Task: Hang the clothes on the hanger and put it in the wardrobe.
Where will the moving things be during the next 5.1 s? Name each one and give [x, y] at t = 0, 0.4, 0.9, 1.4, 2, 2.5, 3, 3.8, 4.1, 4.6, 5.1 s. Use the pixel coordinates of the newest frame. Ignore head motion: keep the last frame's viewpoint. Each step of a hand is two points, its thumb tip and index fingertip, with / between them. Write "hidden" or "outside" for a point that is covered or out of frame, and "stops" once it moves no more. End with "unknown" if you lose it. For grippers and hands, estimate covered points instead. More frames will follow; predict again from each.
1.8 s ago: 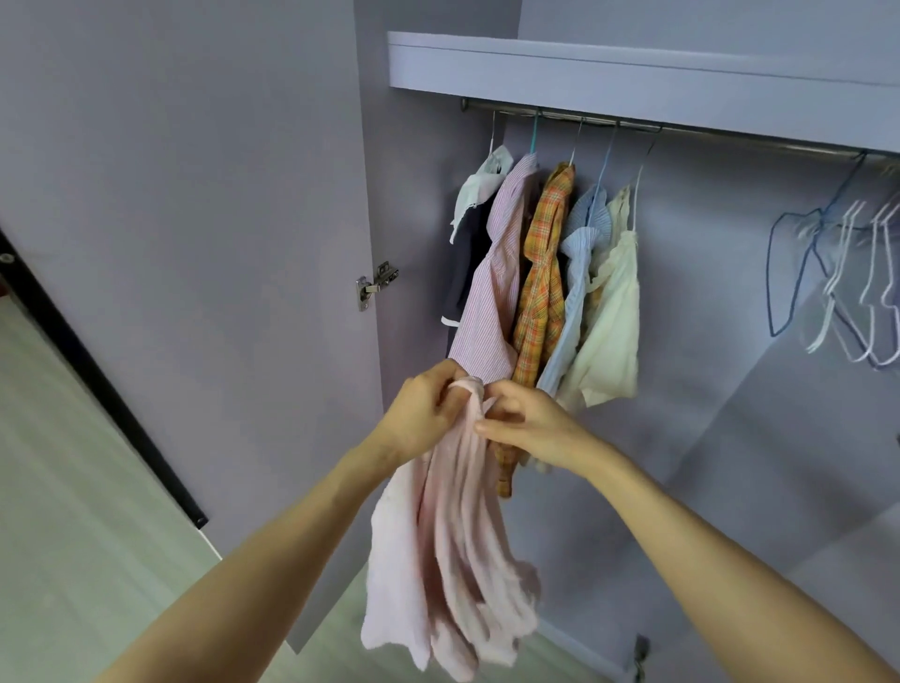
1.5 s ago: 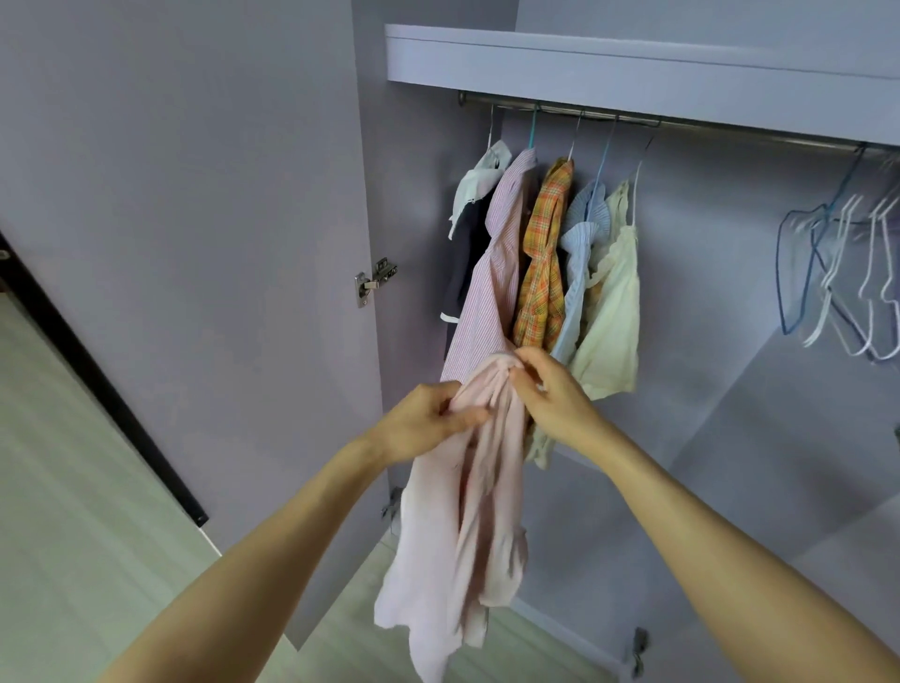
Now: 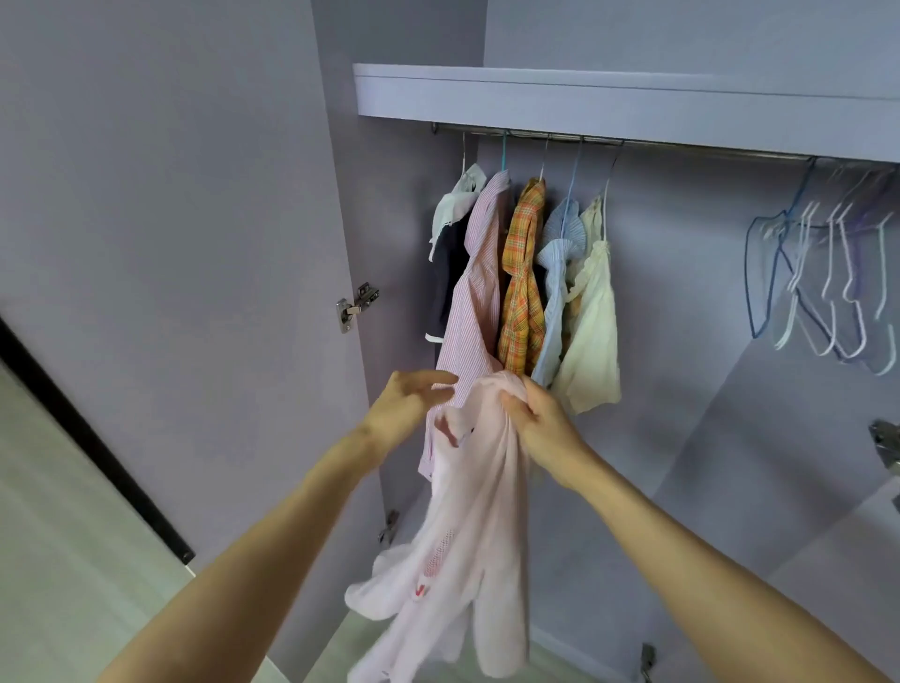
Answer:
pink T-shirt with red logo: [471, 528] [517, 489] [600, 496] [610, 428] [561, 347] [554, 349] [538, 404] [509, 424] [530, 419] [538, 424] [524, 428]
blue wire hanger: [771, 260] [771, 260] [771, 260] [771, 260] [731, 250] [730, 237] [657, 392] [624, 303] [591, 341] [599, 332] [581, 334]
left hand: [455, 392]/[466, 380] [493, 445]/[475, 389] [536, 398]/[533, 415] [604, 273]/[598, 294] [561, 252]/[569, 261] [557, 245]/[559, 262] [553, 295]/[547, 314] [563, 338]/[541, 354] [484, 304]/[501, 308] [486, 301]/[484, 319] [473, 299]/[490, 309]
right hand: [503, 392]/[488, 376] [547, 331]/[532, 327] [741, 345]/[732, 353] [757, 330]/[738, 322] [712, 265]/[706, 270] [712, 260]/[701, 247] [668, 353]/[662, 361] [662, 302]/[662, 329] [643, 337]/[637, 351] [681, 314]/[669, 320] [596, 301]/[594, 309]

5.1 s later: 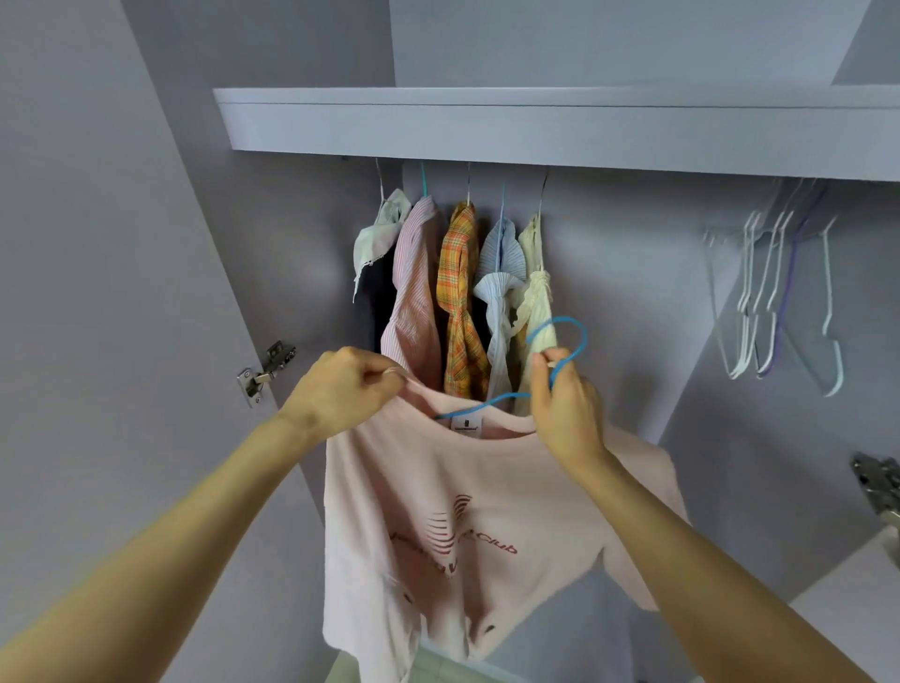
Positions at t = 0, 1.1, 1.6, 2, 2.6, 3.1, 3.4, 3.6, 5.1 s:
pink T-shirt with red logo: [471, 528] [484, 536] [467, 543] [516, 601] outside [619, 497] [577, 410] [572, 375] outside
blue wire hanger: [527, 399] [506, 383] [502, 381] [563, 451] [719, 460] [633, 301] [610, 216] [581, 202] hidden
left hand: [391, 371]/[415, 380] [383, 413]/[380, 380] [400, 403]/[404, 400] [470, 454]/[475, 458] [595, 377]/[594, 365] [546, 324]/[543, 283] [542, 326]/[538, 284] [534, 329]/[533, 287] outside
right hand: [541, 353]/[541, 360] [516, 351]/[515, 375] [613, 422]/[603, 420] [653, 524]/[684, 543] [793, 550]/[791, 565] [665, 379]/[667, 380] [628, 283]/[626, 283] [595, 266]/[593, 265] outside

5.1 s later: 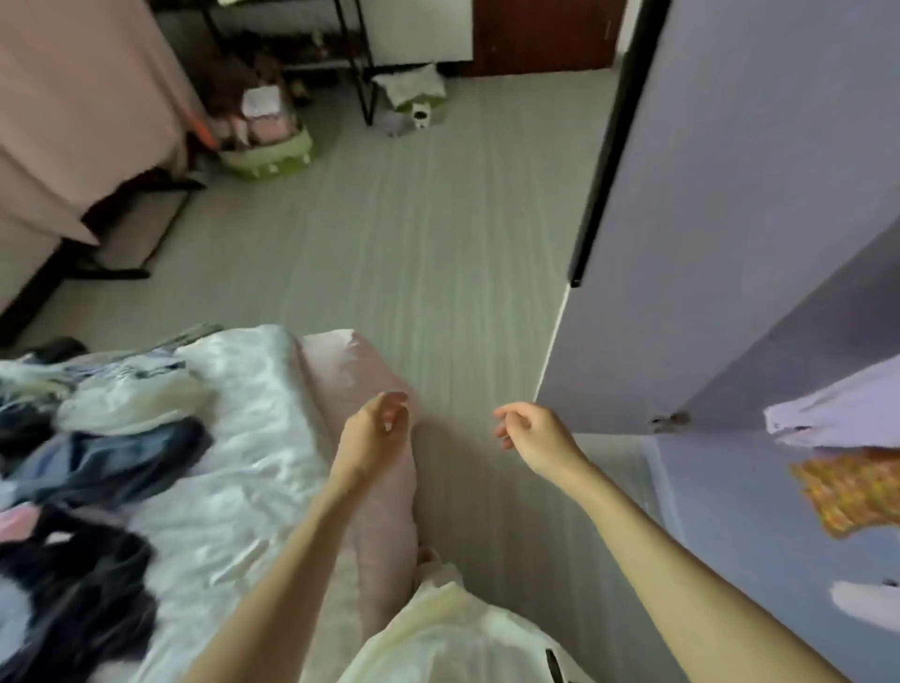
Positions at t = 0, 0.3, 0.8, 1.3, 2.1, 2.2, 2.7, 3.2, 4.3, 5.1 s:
frayed blue denim jacket: [112, 462] [112, 462] [112, 462] [57, 471] [164, 480] [166, 477] [202, 501] [184, 494] [367, 390] [668, 452]
left hand: [398, 411]/[407, 398] [147, 490]/[154, 473] [87, 488]/[73, 446] [44, 468]/[50, 480] [192, 480]/[190, 496] [188, 454]/[198, 455] [193, 487]/[218, 444] [129, 474]/[116, 480] [283, 303]/[256, 331] [708, 348]/[717, 298]
right hand: [509, 416]/[490, 420] [289, 436]/[272, 446] [162, 429]/[153, 437] [111, 479]/[100, 421] [285, 496]/[285, 495] [274, 497]/[277, 515] [220, 459]/[258, 439] [247, 460]/[236, 463] [413, 227]/[371, 212] [813, 307]/[793, 297]

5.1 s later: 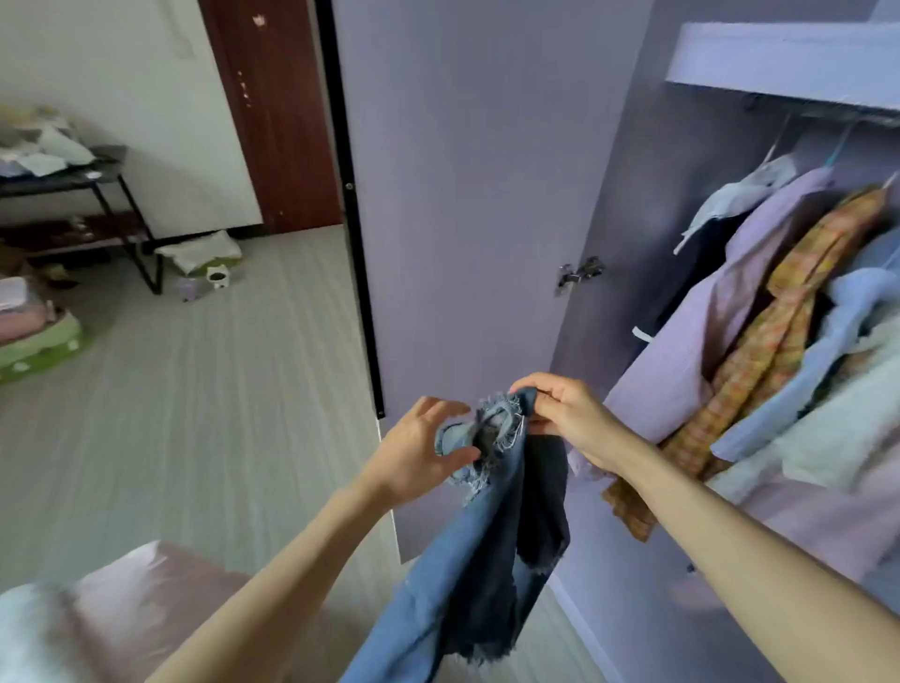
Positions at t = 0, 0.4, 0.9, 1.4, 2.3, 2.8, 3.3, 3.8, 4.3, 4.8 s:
frayed blue denim jacket: [485, 549] [568, 480] [739, 473] [837, 469] [855, 447] [760, 487] [675, 472] [660, 452] [657, 426] [659, 434]
white wire hanger: hidden outside outside outside outside outside outside outside [863, 519] [832, 426]
left hand: [476, 453]/[472, 410] [631, 416]/[598, 415] [794, 375]/[793, 376] outside outside [898, 390]/[889, 395] [811, 377]/[800, 386] [745, 345]/[761, 344] [728, 305]/[744, 301] [737, 377]/[734, 366]
right hand: [528, 400]/[509, 400] [662, 394]/[639, 370] [887, 453]/[894, 422] outside outside outside outside outside [868, 523]/[866, 560] [828, 423]/[803, 450]

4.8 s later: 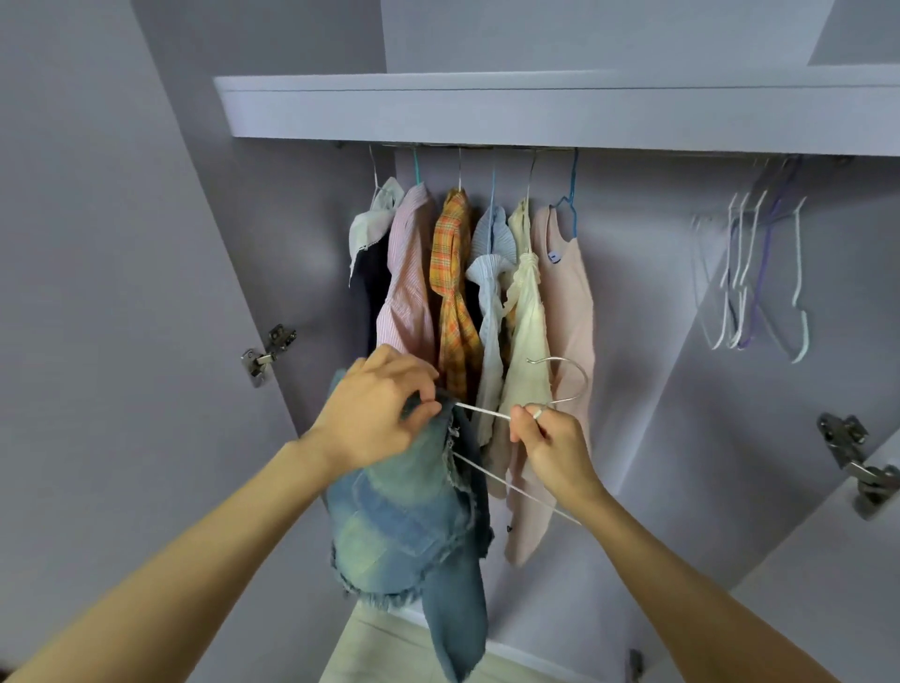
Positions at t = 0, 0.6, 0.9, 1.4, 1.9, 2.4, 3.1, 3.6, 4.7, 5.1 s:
frayed blue denim jacket: [411, 507] [402, 527] [387, 520] [362, 527] [337, 545] [356, 544] [372, 537] [386, 549] [379, 525] [374, 511]
white wire hanger: [513, 448] [506, 430] [496, 427] [463, 480] [439, 477] [387, 528] [392, 545] [414, 540] [393, 465] [351, 418]
left hand: [439, 409]/[433, 399] [417, 406]/[421, 404] [397, 379]/[393, 396] [362, 430]/[367, 421] [322, 426]/[351, 431] [337, 438]/[354, 456] [348, 449]/[366, 474] [322, 468]/[345, 481] [245, 482]/[306, 445] [230, 482]/[273, 432]
right hand: [515, 404]/[513, 440] [498, 389]/[490, 415] [492, 388]/[484, 409] [469, 473]/[446, 485] [430, 428]/[413, 463] [355, 491]/[352, 466] [404, 428]/[393, 438] [426, 453]/[402, 432] [551, 409]/[517, 394] [498, 408]/[491, 399]

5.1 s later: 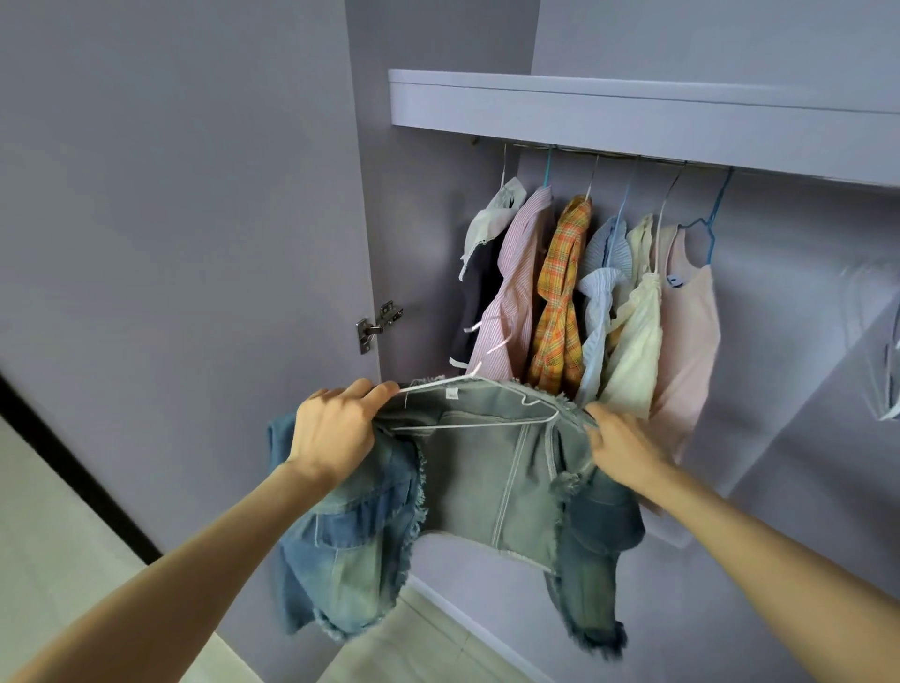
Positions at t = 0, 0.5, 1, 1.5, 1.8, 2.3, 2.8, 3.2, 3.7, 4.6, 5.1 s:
frayed blue denim jacket: [457, 493] [415, 503] [469, 503] [494, 495] [519, 504] [552, 546] [569, 565] [668, 661] outside [727, 413] [704, 412]
white wire hanger: [464, 400] [466, 418] [519, 411] [549, 415] [553, 413] [576, 437] [628, 482] [719, 551] outside [751, 260] [740, 255]
left hand: [341, 433]/[384, 397] [350, 419]/[384, 404] [358, 434]/[354, 399] [391, 376]/[384, 361] [463, 427]/[437, 407] [487, 386]/[473, 403] [535, 436]/[539, 434] [640, 479]/[651, 473] [716, 422]/[738, 397] [706, 328]/[715, 299] [683, 330]/[696, 295]
right hand: [594, 424]/[586, 414] [507, 412]/[502, 374] [524, 367]/[513, 381] [566, 373]/[552, 385] [565, 368]/[550, 379] [596, 398]/[578, 413] [654, 469]/[641, 432] [812, 595]/[834, 623] outside [772, 276]/[776, 272] [745, 303]/[754, 287]

